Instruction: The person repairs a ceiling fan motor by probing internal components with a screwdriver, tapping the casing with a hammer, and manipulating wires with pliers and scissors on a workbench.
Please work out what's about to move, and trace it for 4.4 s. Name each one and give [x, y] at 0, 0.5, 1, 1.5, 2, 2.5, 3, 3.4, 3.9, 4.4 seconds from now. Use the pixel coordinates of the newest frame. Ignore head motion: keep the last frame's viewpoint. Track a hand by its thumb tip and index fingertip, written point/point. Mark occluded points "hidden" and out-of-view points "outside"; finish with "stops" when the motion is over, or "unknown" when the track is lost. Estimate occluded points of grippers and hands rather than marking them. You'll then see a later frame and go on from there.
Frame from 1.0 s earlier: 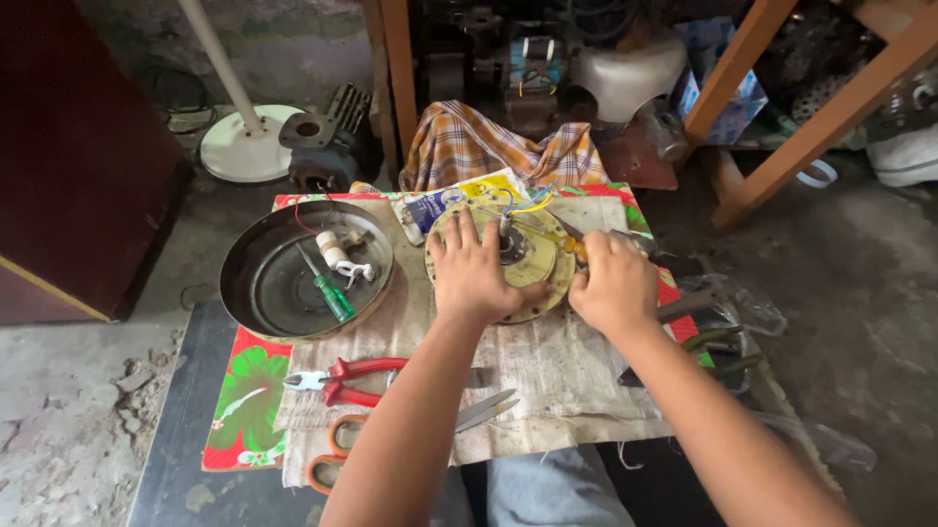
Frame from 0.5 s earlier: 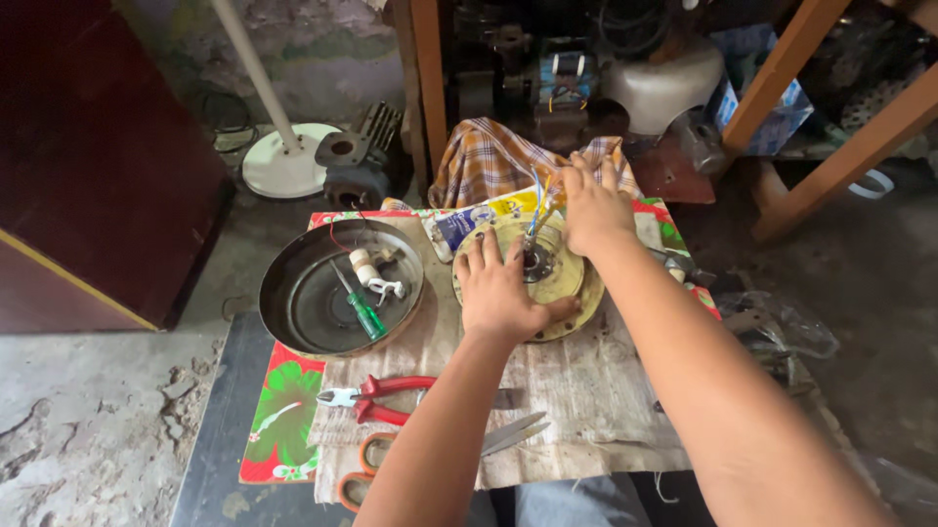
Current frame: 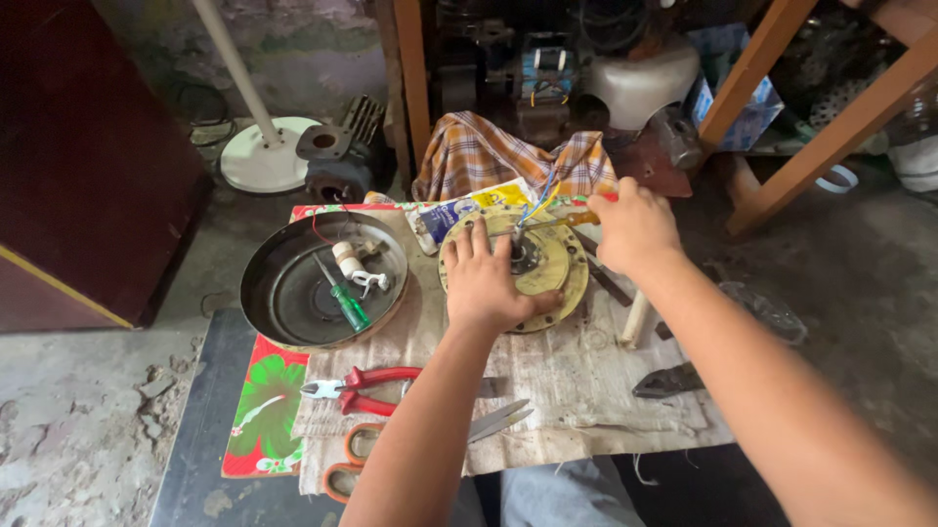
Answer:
yellow-handled screwdriver: [577, 218] [544, 199] [526, 180] [579, 253] [580, 246] [567, 212] [533, 192] [578, 217] [580, 228] [542, 192]
left hand: [557, 301]/[501, 230] [558, 295]/[498, 224] [558, 295]/[498, 224] [561, 299]/[502, 226] [558, 299]/[500, 228] [536, 261]/[511, 239] [537, 265]/[510, 239] [538, 267]/[505, 214] [555, 270]/[497, 211] [553, 282]/[502, 217]
right hand: [607, 246]/[593, 207] [573, 205]/[555, 146] [539, 202]/[517, 168] [588, 267]/[598, 268] [589, 256]/[599, 256] [581, 234]/[590, 194] [549, 221]/[542, 174] [592, 239]/[593, 204] [592, 255]/[599, 221] [562, 216]/[552, 166]

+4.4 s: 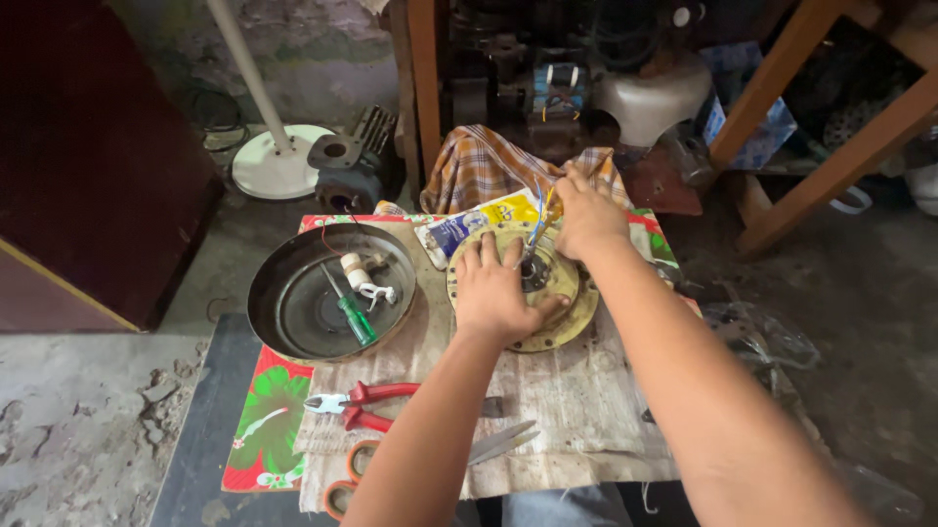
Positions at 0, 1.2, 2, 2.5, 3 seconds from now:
yellow-handled screwdriver: [551, 209] [566, 232] [540, 205] [598, 270] [541, 203]
right hand: [571, 234]/[562, 184] [578, 244]/[569, 230] [547, 230]/[537, 181] [617, 292]/[623, 272] [556, 219]/[540, 184]

